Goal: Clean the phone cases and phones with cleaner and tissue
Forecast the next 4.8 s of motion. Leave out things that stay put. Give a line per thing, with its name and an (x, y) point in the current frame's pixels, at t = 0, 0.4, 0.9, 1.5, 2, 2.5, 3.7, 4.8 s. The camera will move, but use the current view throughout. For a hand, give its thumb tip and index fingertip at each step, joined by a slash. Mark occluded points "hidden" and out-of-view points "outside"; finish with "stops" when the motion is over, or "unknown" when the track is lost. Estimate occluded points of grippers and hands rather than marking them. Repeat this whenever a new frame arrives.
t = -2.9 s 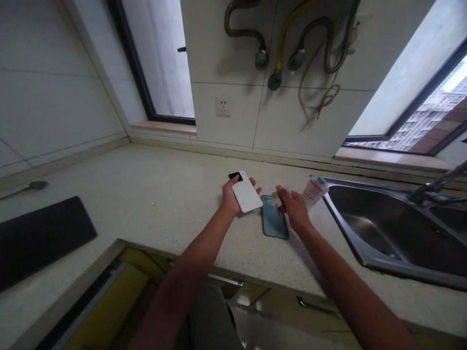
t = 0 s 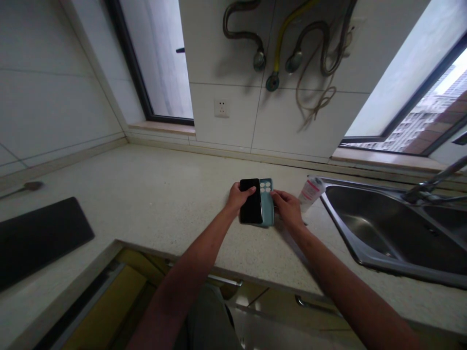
teal phone case: (266, 203) (265, 204) (259, 204) (256, 202) (256, 203) (254, 203) hidden (248, 203)
left hand: (256, 189)/(247, 185) (259, 189)/(249, 186) (255, 188)/(243, 183) (247, 182)/(248, 186) (250, 180)/(248, 189) (247, 180)/(245, 188) (234, 175)/(235, 181) unknown
right hand: (271, 192)/(268, 192) (266, 194)/(264, 193) (258, 200)/(256, 190) (258, 200)/(260, 191) (257, 200)/(259, 195) (255, 201)/(257, 198) (255, 202)/(254, 201) (249, 222)/(248, 205)

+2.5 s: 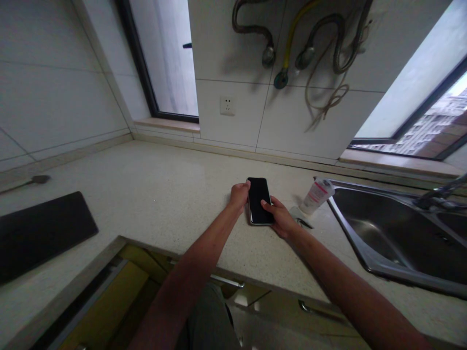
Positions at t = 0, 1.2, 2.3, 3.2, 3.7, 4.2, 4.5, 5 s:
white smartphone with black screen: (260, 201) (253, 195) (252, 201) (243, 205) stops
teal phone case: (260, 203) hidden (252, 203) (243, 207) stops
left hand: (252, 180)/(250, 187) (238, 174)/(240, 180) unknown
right hand: (260, 201)/(261, 199) (260, 203)/(258, 202) (253, 223)/(252, 205) (250, 228)/(251, 219) (251, 226)/(254, 226) (268, 211)/(274, 220) (266, 207)/(268, 216) (257, 208)/(251, 207)

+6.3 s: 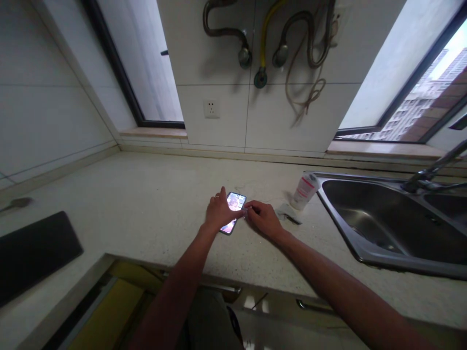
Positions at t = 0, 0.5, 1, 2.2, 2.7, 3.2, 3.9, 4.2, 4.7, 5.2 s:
white smartphone with black screen: (233, 212) (227, 202) (227, 199) (231, 204) (234, 195) (236, 198) (236, 201) (233, 200) (230, 202) (235, 211)
teal phone case: (233, 214) (229, 204) (228, 201) (234, 204) (238, 194) (241, 196) (242, 199) (237, 198) stops
left hand: (242, 212)/(223, 188) (238, 194)/(224, 191) (235, 189)/(216, 185) (225, 183)/(228, 192) (249, 202)/(233, 187) (250, 201)/(235, 188) (253, 214)/(236, 187) (247, 214)/(236, 190) (239, 213)/(240, 204) (239, 216)/(243, 204)
right hand: (249, 210)/(243, 210) (244, 209)/(240, 209) (240, 223)/(236, 215) (241, 221)/(241, 217) (247, 216)/(245, 206) (249, 212)/(242, 207) (249, 222)/(239, 211) (251, 220)/(240, 202) (247, 219)/(239, 200) (247, 222)/(237, 210)

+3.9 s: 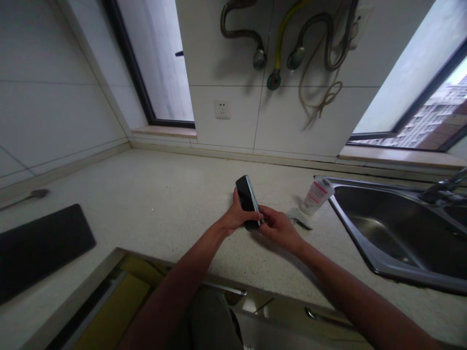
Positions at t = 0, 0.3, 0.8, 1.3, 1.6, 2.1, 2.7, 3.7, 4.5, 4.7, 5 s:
white smartphone with black screen: (247, 202) (244, 201) (242, 204) (246, 212) (249, 217) (241, 193) (226, 200) (221, 204) (219, 208) stops
teal phone case: (252, 200) (247, 200) (241, 200) (243, 202) (248, 202) (275, 190) (260, 203) (256, 215) stops
left hand: (263, 217)/(245, 188) (257, 216)/(245, 191) (249, 215)/(250, 206) (248, 218)/(253, 205) (244, 217)/(254, 203) (249, 201)/(239, 182) (233, 206)/(224, 191) (233, 205)/(219, 194) (234, 203)/(222, 192) (244, 203)/(240, 194) (250, 213)/(253, 207)
right hand: (258, 224)/(248, 213) (261, 223)/(249, 203) (256, 221)/(249, 201) (255, 224)/(246, 211) (264, 217)/(255, 204) (288, 191)/(285, 189) (279, 200)/(279, 199) (270, 226)/(275, 238) (268, 228)/(271, 236) (264, 227)/(270, 237) (265, 220)/(269, 230)

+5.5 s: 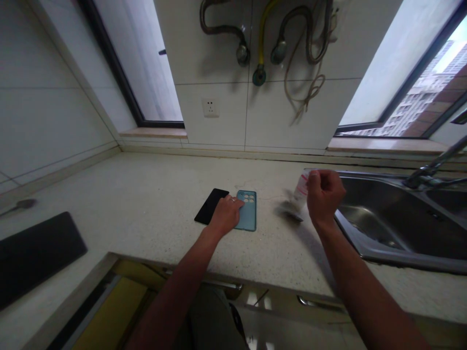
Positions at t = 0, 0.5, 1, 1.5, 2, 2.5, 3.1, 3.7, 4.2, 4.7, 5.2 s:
white and pink cleaner tube: (302, 189) (304, 186) (290, 182) (261, 191) (260, 195) (258, 197) (256, 197) (257, 198) (256, 198) (263, 190) (275, 190)
left hand: (236, 209)/(244, 208) (242, 207)/(249, 205) (254, 205)/(253, 194) (252, 200)/(246, 185) (246, 200)/(244, 190) (241, 205)/(244, 193) (240, 204)/(243, 193) (241, 204)/(244, 194) (243, 204)/(245, 195) (243, 193)/(242, 186) (251, 189)/(249, 185)
right hand: (314, 172)/(311, 179) (299, 179)/(310, 173) (299, 173)/(291, 171) (279, 181)/(265, 181) (272, 184)/(268, 184) (264, 191)/(264, 187) (261, 192)/(262, 188) (261, 192)/(261, 189) (262, 190)/(263, 188) (284, 177)/(283, 182) (295, 174)/(285, 175)

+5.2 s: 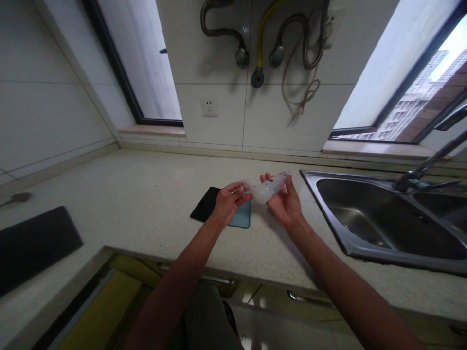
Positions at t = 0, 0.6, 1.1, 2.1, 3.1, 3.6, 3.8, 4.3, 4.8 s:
white and pink cleaner tube: (269, 189) (301, 182) (297, 186) (297, 189) (291, 179) (296, 176) (298, 174) (294, 181) (285, 179)
crumpled white tissue: hidden (284, 207) (275, 202) (264, 195) (260, 198) (261, 197) (257, 195) (254, 199) (254, 197)
left hand: (246, 187)/(245, 184) (284, 214)/(274, 211) (273, 205)/(269, 201) (264, 184)/(258, 188) (257, 189)/(260, 187) (257, 187)/(259, 184) (256, 185)/(261, 186) (258, 185)/(261, 187) (254, 183)/(258, 183)
right hand: (289, 174)/(279, 175) (317, 178)/(308, 179) (311, 179)/(306, 182) (313, 181)/(306, 181) (277, 185)/(293, 172) (283, 182)/(301, 169) (305, 170)/(307, 168) (296, 175)/(300, 174) (273, 185)/(288, 176)

